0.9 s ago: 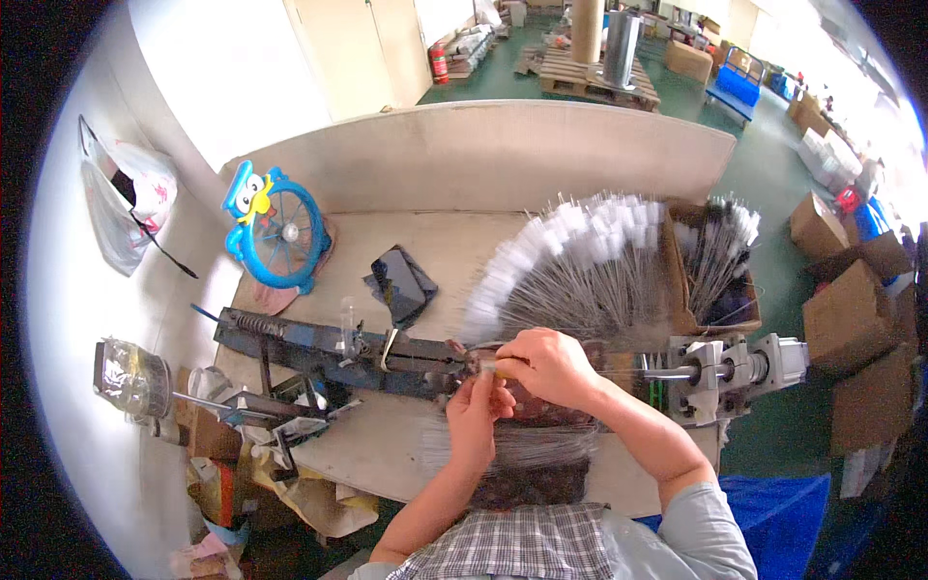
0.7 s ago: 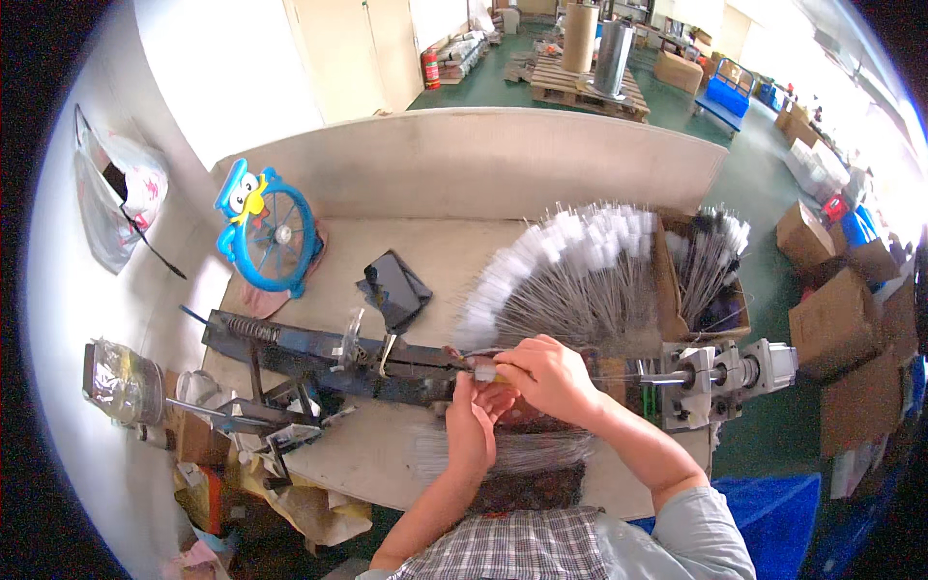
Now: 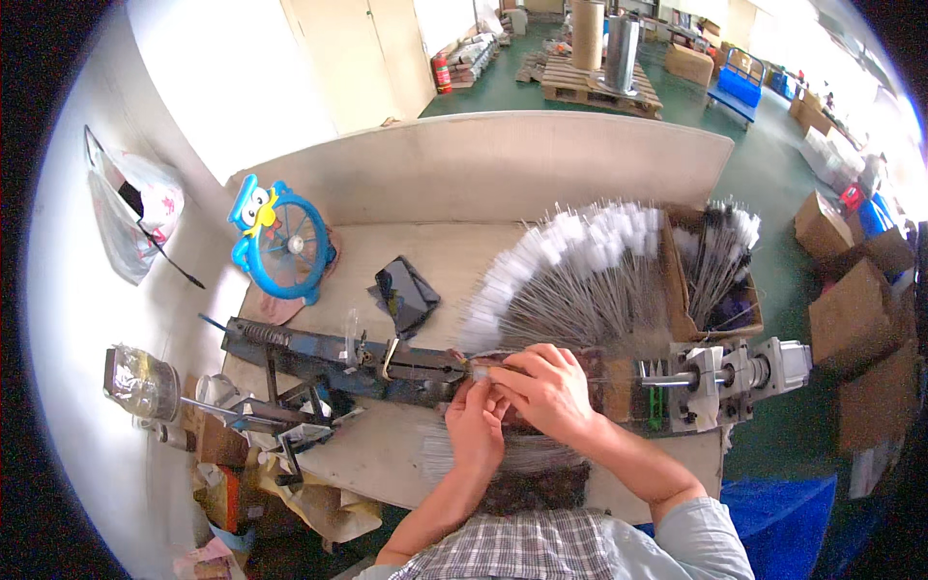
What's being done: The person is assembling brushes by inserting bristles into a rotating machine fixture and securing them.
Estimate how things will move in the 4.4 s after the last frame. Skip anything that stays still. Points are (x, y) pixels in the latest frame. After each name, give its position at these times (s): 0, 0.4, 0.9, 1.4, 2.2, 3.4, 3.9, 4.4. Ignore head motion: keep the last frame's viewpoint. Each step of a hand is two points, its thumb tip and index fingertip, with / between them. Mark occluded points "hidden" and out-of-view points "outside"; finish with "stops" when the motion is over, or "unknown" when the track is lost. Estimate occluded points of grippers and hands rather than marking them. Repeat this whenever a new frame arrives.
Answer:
white-bristled wire brush: (483, 374) (483, 375) (482, 375) (488, 376) (495, 381) (514, 375) stops
white-wrapped clamp lever: hidden hidden hidden hidden hidden (486, 415) (482, 402) (396, 401)
left hand: (482, 381)/(485, 379) (483, 384)/(482, 378) (488, 382)/(488, 375) (481, 383)/(485, 382) (437, 384)/(486, 370) (287, 461)/(298, 457) (483, 400)/(495, 406) (522, 436)/(536, 445)
right hand: (509, 390)/(499, 371) (509, 391)/(502, 372) (506, 391)/(501, 371) (507, 390)/(503, 366) (541, 398)/(539, 387) (600, 439)/(597, 432) (606, 440)/(600, 430) (704, 358)/(696, 341)

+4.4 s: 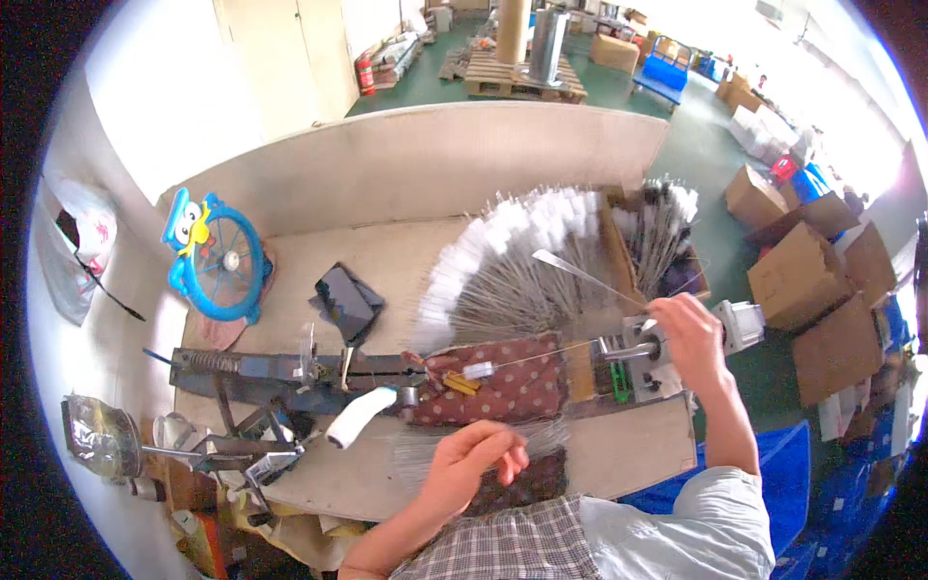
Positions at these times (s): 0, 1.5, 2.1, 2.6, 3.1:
thin metal wire stem: (594, 281) (536, 364) (544, 362) stops
white-wrapped clamp lever: (361, 416) (449, 417) (429, 408) (436, 416) (436, 416)
left hand: (497, 431)/(512, 438) (437, 407)/(436, 420) (455, 413)/(447, 416) (304, 487)/(295, 490) (320, 460)/(333, 455)
right hand: (663, 328)/(653, 313) (436, 378)/(443, 377) (469, 401)/(464, 391) (469, 399)/(457, 378) (474, 399)/(471, 379)

